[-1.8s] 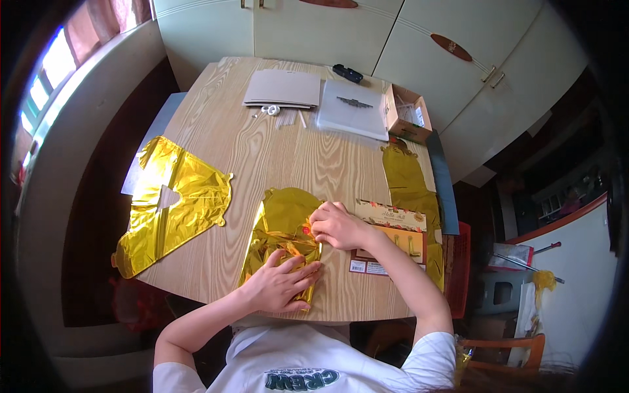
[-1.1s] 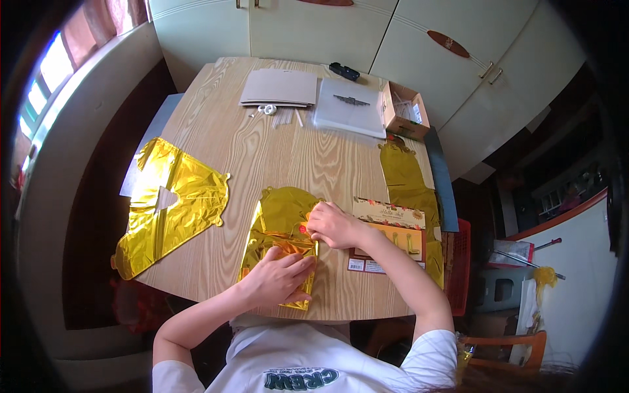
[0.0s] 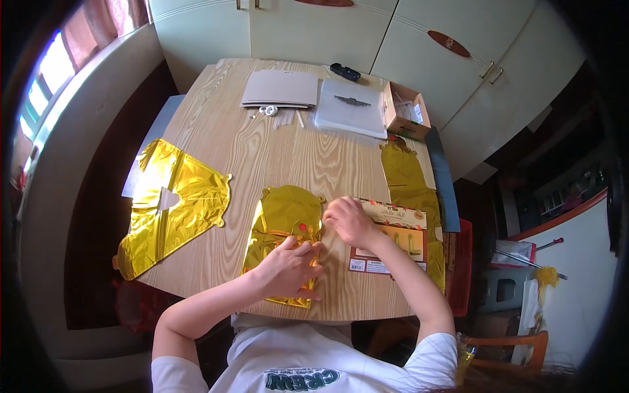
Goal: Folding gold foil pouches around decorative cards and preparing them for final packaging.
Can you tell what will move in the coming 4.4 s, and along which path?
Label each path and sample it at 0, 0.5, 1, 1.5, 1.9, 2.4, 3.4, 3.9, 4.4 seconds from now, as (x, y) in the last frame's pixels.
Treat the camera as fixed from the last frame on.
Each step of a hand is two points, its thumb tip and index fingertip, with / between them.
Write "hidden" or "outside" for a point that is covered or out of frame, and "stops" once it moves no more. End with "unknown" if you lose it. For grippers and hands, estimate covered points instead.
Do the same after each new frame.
left hand: (319, 296)/(315, 270) (318, 298)/(314, 269) (318, 298)/(315, 270) (321, 289)/(312, 255) (316, 272)/(318, 246) (312, 262)/(319, 235) (261, 269)/(259, 245) (268, 287)/(263, 256) (267, 287)/(263, 255)
right hand: (327, 224)/(326, 221) (333, 246)/(322, 242) (332, 241)/(321, 232) (332, 235)/(321, 228) (332, 263)/(322, 254) (324, 276)/(316, 262) (339, 274)/(325, 268) (343, 271)/(328, 267) (341, 259)/(327, 253)

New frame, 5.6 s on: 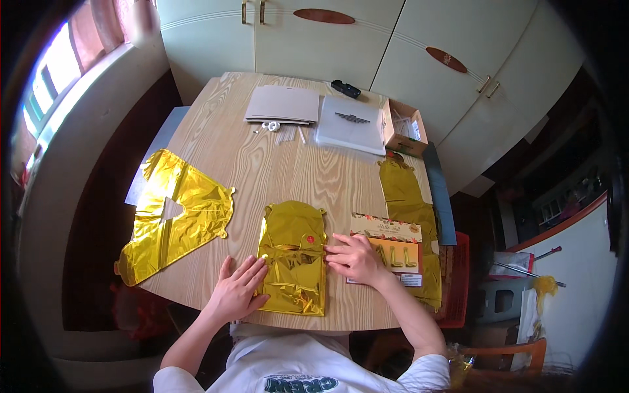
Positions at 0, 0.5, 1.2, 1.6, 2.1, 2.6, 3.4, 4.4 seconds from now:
right hand: (334, 264)/(330, 258) (327, 270)/(328, 252) (326, 272)/(327, 250) (340, 293)/(329, 286) (340, 279)/(327, 273) (339, 268)/(327, 264) (338, 264)/(327, 257) (320, 250)/(321, 246)

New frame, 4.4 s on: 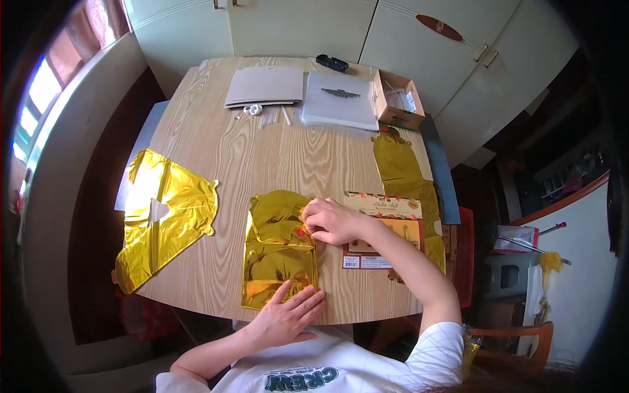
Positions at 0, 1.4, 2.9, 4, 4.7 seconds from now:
gold foil balloon pouch: (281, 248) (285, 246) (292, 240) (269, 261) (269, 259)
left hand: (315, 334)/(322, 301) (327, 290)/(318, 254) (312, 271)/(317, 251) (256, 280)/(249, 253) (259, 290)/(251, 263)
right hand: (314, 237)/(315, 234) (308, 223)/(300, 210) (328, 271)/(321, 259) (314, 278)/(306, 267) (342, 279)/(339, 246)

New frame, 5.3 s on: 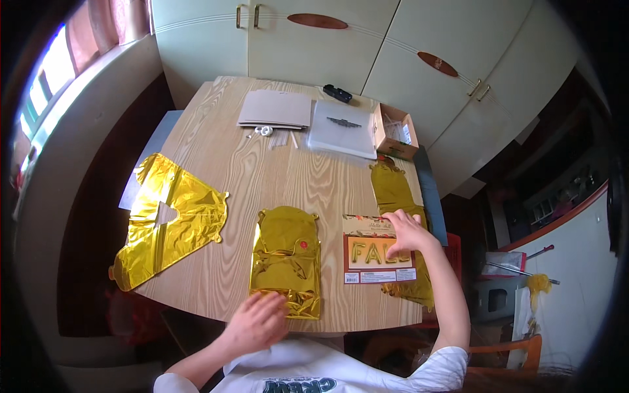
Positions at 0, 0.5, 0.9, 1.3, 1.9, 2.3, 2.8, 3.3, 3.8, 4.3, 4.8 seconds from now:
gold foil balloon pouch: (287, 260) (281, 264) (279, 256) (279, 256) (279, 256) (282, 243) (285, 242) (285, 241) (282, 238) stops
FALL printed card with gray back: (379, 250) (379, 249) (332, 269) (278, 311) (284, 295) stops
left hand: (284, 331)/(285, 307) (297, 342)/(303, 316) (272, 321)/(269, 292) (242, 306)/(234, 274) (286, 319)/(290, 295) (290, 314)/(293, 291) (293, 312)/(299, 289) stops
right hand: (389, 259)/(386, 215) (389, 238)/(394, 217) (395, 292)/(387, 283) (294, 351)/(286, 342) (293, 338)/(289, 328) (312, 239)/(316, 217) (299, 229)/(309, 200) (299, 232)/(309, 203) (302, 248)/(301, 235) (306, 249)/(318, 213) (304, 248)/(302, 243)

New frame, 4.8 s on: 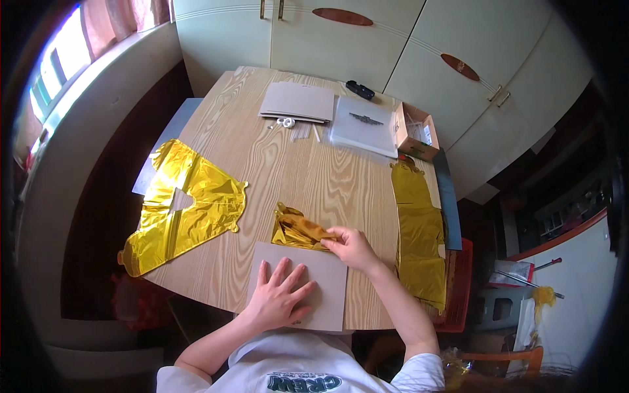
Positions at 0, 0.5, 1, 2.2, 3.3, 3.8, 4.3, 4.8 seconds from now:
gold foil balloon pouch: (303, 234) (301, 269) (303, 270) (296, 272) (307, 274) (312, 275) (312, 282) (309, 284)
FALL printed card with gray back: (298, 286) (299, 285) (299, 288) (299, 288) (299, 288) (311, 299) (406, 263) (392, 261)
left hand: (308, 310)/(313, 283) (308, 308)/(309, 283) (273, 299)/(271, 290) (311, 300)/(301, 248) (318, 288)/(325, 251) (317, 290)/(327, 255) (311, 290)/(324, 262) (306, 318)/(324, 276)
right hand: (322, 242)/(321, 238) (326, 281)/(322, 276) (325, 280)/(321, 277) (305, 280)/(312, 250) (303, 318)/(313, 288) (319, 340)/(316, 330) (414, 298)/(414, 293) (352, 308)/(356, 283)

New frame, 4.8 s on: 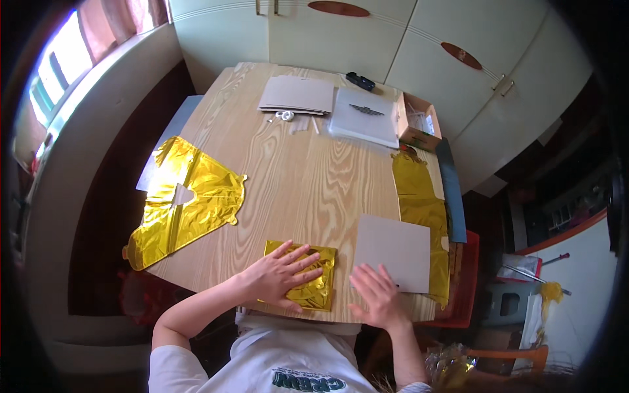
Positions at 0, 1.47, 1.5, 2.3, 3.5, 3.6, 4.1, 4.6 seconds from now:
gold foil balloon pouch: (298, 275) (294, 291) (293, 291) (288, 287) (277, 258) (254, 247) (269, 263) (293, 274)
FALL printed card with gray back: (392, 253) (392, 253) (392, 253) (392, 253) (327, 261) (353, 239) (299, 277) (297, 275)
left hand: (304, 311)/(322, 268) (288, 314)/(294, 292) (288, 314)/(295, 291) (283, 314)/(293, 292) (248, 245)/(272, 248) (219, 239)/(242, 237) (241, 250)/(264, 254) (273, 265)/(283, 271)
right hand: (351, 301)/(354, 275) (271, 280)/(263, 253) (271, 278)/(263, 251) (354, 305)/(366, 256) (362, 241)/(373, 219) (386, 237)/(392, 222) (342, 307)/(330, 304) (322, 284)/(332, 253)

